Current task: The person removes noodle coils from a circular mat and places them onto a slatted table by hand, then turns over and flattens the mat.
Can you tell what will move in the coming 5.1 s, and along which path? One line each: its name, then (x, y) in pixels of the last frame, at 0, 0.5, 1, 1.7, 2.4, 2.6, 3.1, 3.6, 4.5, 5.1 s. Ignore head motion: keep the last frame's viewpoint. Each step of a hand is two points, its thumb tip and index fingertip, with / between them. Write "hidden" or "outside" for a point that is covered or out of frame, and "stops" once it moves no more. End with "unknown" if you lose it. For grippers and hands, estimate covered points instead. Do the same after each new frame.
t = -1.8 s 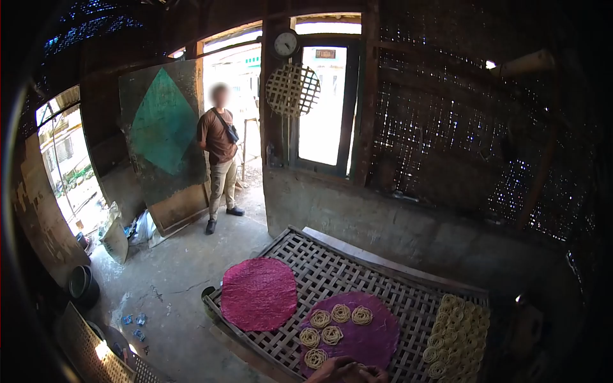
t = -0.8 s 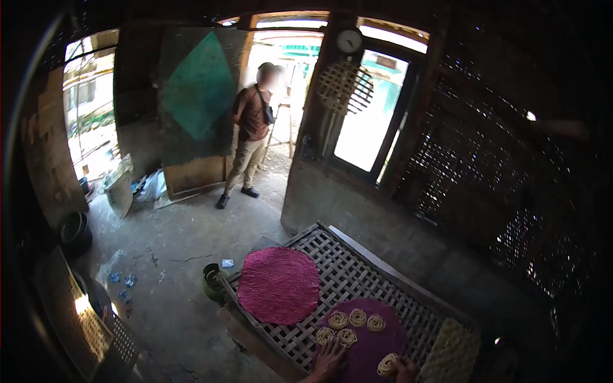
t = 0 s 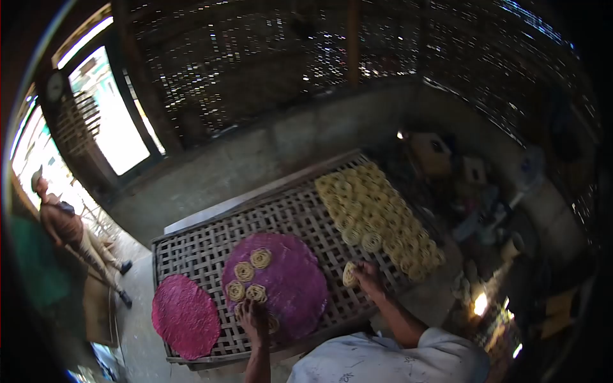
yellow noodle coil: (256, 294) (256, 294) (256, 294) (256, 294) (256, 294) (256, 294) (256, 294) (258, 295) (318, 307) (380, 274)
yellow noodle coil: (241, 310) (243, 310) (248, 312) (317, 290) (380, 254) stops
yellow noodle coil: (271, 324) (271, 324) (271, 324) (271, 324) (272, 323) (272, 323) (305, 314) (357, 268) (369, 261) (369, 261)
yellow noodle coil: (351, 275) (366, 253) (368, 241) stops
left hand: (262, 309)/(253, 301) (250, 312)/(244, 304) (251, 310)/(242, 299) (301, 313)/(295, 297) (268, 326)/(263, 320) (270, 325)/(261, 316) (303, 320)/(297, 316) (257, 295)/(253, 284) (316, 314)/(313, 304) (238, 293)/(234, 284)
right hand: (352, 269)/(352, 267) (368, 253)/(368, 248) (362, 246)/(368, 237) (319, 280)/(314, 282) (382, 253)/(385, 246) (383, 253)/(386, 242) (309, 309)/(308, 320) (358, 269)/(361, 261) (319, 294)/(313, 305) (383, 273)/(385, 268)

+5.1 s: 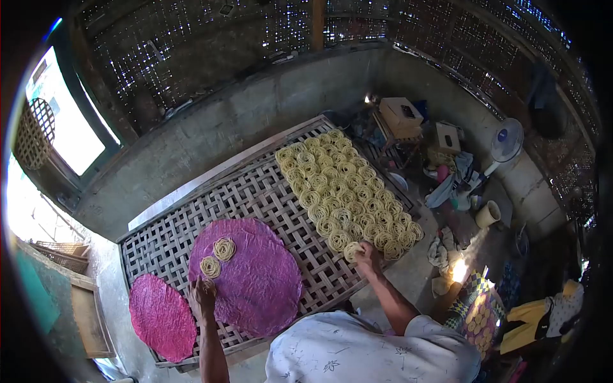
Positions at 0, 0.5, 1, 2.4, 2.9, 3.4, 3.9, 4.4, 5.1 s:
yellow noodle coil: (224, 249) (224, 249) (224, 249) (224, 249) (224, 249) (228, 249) (307, 279) (349, 268) (280, 290)
yellow noodle coil: (210, 267) (210, 267) (210, 267) (290, 289) (366, 265) (374, 257) stops
yellow noodle coil: (204, 288) (208, 300) (287, 287) (351, 252) stops
yellow noodle coil: (353, 252) (361, 242) stops
left hand: (205, 288)/(200, 279) (214, 294)/(209, 298) (279, 305)/(273, 293) (263, 282)/(270, 273) (219, 257)/(210, 251) (220, 250)/(218, 246) (299, 285)/(293, 273) (225, 291)/(208, 283) (274, 288)/(278, 285)
right hand: (356, 252)/(358, 246) (361, 243)/(366, 232) (290, 274)/(283, 279) (288, 281)/(284, 283) (364, 265)/(362, 257) (379, 255)/(384, 246) (310, 270)/(302, 275) (349, 272)/(349, 267) (294, 288)/(287, 275)

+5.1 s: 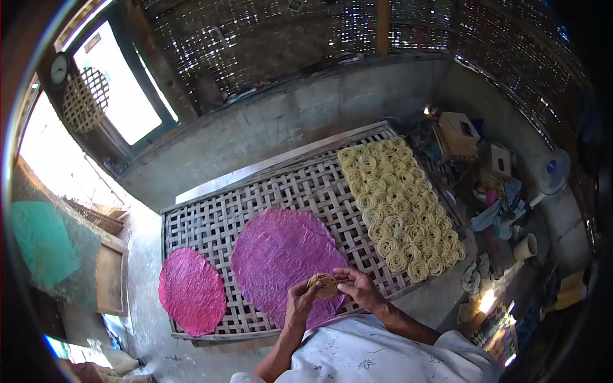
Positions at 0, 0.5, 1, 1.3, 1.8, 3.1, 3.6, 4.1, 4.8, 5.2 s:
yellow noodle coil: (324, 285) (327, 294) (325, 294) (323, 295) (318, 296) (313, 281) (315, 285) (312, 289) stops
left hand: (320, 283)/(323, 280) (322, 290)/(328, 285) (319, 289)/(325, 287) (316, 286)/(323, 286) (305, 285)/(317, 289) (302, 289)/(302, 278) (312, 284)/(313, 279) stops
right hand: (338, 286)/(334, 272) (329, 287)/(322, 276) (328, 288)/(325, 280) (326, 287)/(322, 281) (318, 290)/(312, 281) (322, 280)/(322, 260) (323, 285)/(321, 269) (320, 287)/(315, 278) stops

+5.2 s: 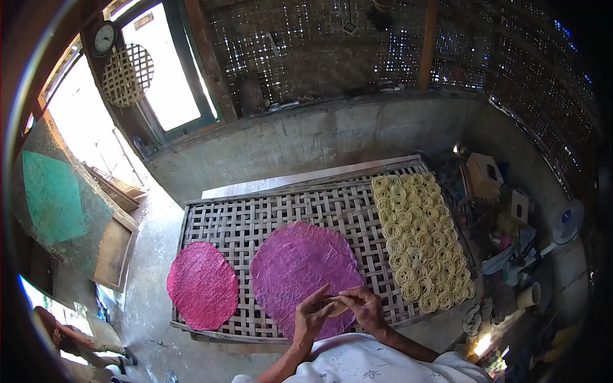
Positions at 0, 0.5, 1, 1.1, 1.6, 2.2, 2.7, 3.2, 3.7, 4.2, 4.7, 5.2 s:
left hand: (333, 301)/(333, 293) (330, 301)/(331, 294) (328, 299)/(330, 295) (329, 299)/(331, 295) (333, 301)/(332, 293) (328, 301)/(327, 292) (332, 302)/(333, 297) (331, 302)/(330, 295) (329, 300)/(331, 297) (326, 300)/(326, 295) (330, 300)/(331, 298) (330, 297)/(320, 279)

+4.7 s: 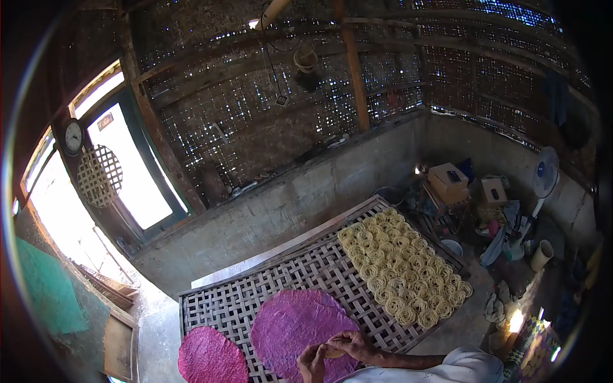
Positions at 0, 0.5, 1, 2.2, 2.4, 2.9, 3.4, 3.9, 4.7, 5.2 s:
yellow noodle coil: (333, 350) (331, 349) (325, 340) (324, 323) (325, 320) (334, 296) (339, 253) (332, 242) stops
left hand: (322, 346)/(324, 344) (322, 344)/(309, 331) (320, 336)/(307, 322) (316, 318)/(315, 313) (319, 324)/(319, 321) (315, 317)/(304, 309) unknown
right hand: (331, 343)/(329, 343) (332, 343)/(330, 342) (332, 341)/(327, 333) (327, 317)/(321, 315) (325, 317)/(321, 314) (331, 295)/(331, 292) (341, 252)/(343, 249) (335, 238)/(337, 234) (326, 317)/(329, 306) (347, 338)/(351, 326)

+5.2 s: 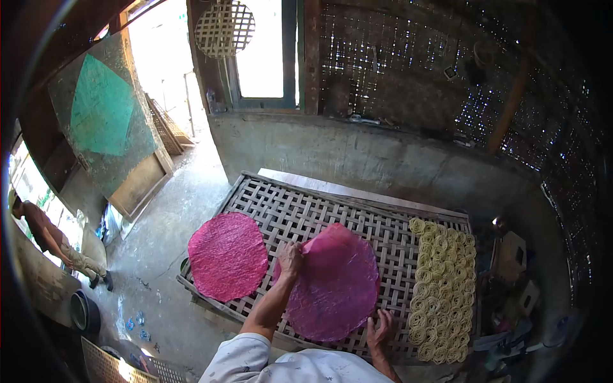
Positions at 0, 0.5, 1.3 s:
purple circular mat: (330, 283) (303, 247) (233, 252)
left hand: (303, 253)/(301, 242) (261, 241)/(261, 248) (203, 275)/(191, 274)

